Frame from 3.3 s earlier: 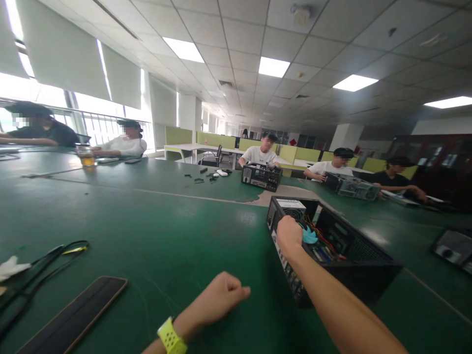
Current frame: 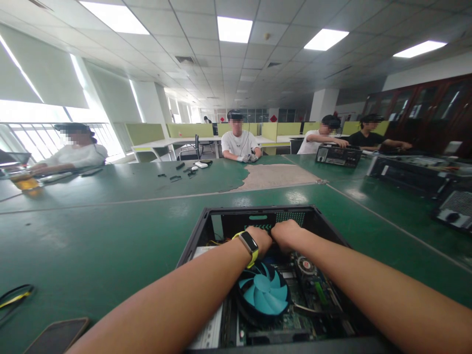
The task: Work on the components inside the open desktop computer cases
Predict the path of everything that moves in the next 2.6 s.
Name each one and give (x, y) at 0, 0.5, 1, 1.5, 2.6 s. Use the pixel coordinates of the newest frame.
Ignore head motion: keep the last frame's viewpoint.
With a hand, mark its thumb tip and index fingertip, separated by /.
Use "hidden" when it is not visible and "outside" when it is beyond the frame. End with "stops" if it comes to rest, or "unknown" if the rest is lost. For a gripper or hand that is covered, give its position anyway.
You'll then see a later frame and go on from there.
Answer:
black computer case with teal fan and green motherboard: (273, 285) (273, 285) (273, 285) hidden (228, 169)
black computer case with red motherboard: (454, 207) (454, 207) (454, 207) (454, 207) (358, 222)

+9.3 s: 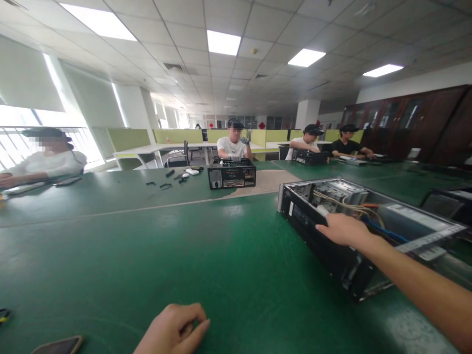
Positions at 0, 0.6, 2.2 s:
silver computer case with red card: (358, 228) (359, 239) (331, 324)
left hand: (210, 323)/(201, 341) (302, 242)/(300, 236) outside
right hand: (322, 228)/(330, 228) (339, 252)/(338, 248) (298, 346)/(296, 339)

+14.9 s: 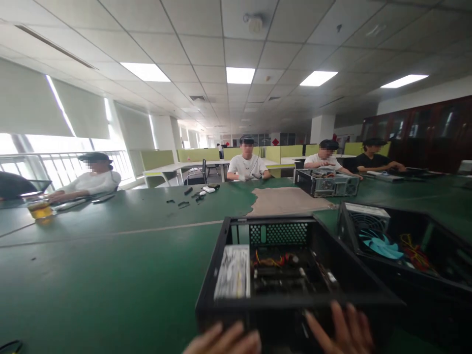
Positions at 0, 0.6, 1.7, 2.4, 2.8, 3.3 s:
black computer case with large teal fan: (406, 256) (423, 269) (329, 349) (288, 344) stops

